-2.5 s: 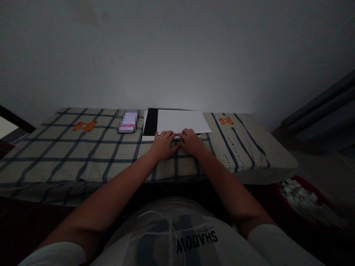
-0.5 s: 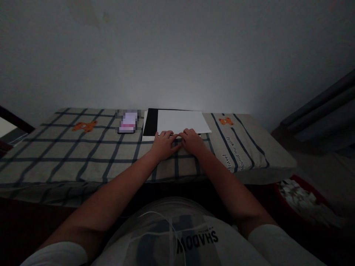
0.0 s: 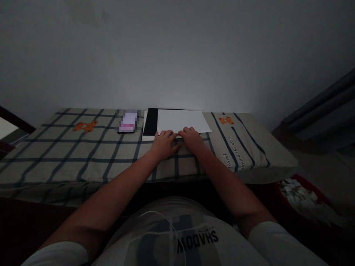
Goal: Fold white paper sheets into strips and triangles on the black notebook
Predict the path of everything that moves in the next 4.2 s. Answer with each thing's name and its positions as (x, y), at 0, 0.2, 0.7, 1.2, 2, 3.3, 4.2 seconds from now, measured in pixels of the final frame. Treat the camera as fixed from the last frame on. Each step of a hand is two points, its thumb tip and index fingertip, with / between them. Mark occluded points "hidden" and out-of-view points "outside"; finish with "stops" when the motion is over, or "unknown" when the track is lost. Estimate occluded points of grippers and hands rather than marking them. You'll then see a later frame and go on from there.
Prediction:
white paper sheet: (182, 121) (182, 121) (182, 122) (179, 122) (170, 123) stops
right hand: (182, 136)/(179, 135) (185, 135)/(183, 135) (185, 136)/(183, 135) (186, 134)/(186, 136) (180, 137)/(179, 138) (183, 137)/(181, 137) (191, 134)/(190, 136)

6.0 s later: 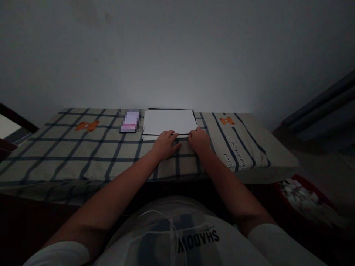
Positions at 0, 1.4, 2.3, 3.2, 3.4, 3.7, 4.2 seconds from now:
white paper sheet: (169, 122) (171, 122) (176, 123) (181, 123) (181, 122) (178, 118) (180, 117)
left hand: (181, 144)/(179, 135) (180, 144)/(179, 135) (179, 144)/(179, 136) (168, 136)/(168, 129) (164, 132)/(164, 125) (166, 113)/(166, 104) (169, 114)/(167, 113)
right hand: (191, 133)/(192, 135) (186, 137)/(183, 135) (185, 138)/(181, 135) (182, 135)/(182, 137) (184, 131)/(183, 131) (177, 116)/(176, 115) (175, 116)/(173, 115)

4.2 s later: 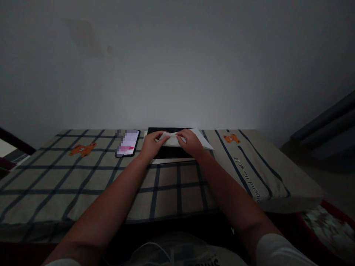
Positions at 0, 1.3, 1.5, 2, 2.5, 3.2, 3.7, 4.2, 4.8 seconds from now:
right hand: (177, 137)/(175, 137) (174, 139)/(171, 138) (174, 139)/(172, 140) (173, 141)/(173, 142) (174, 140)/(173, 142) (175, 142)/(177, 145) (175, 143)/(178, 147) (174, 143)/(178, 146) (174, 141)/(172, 139)

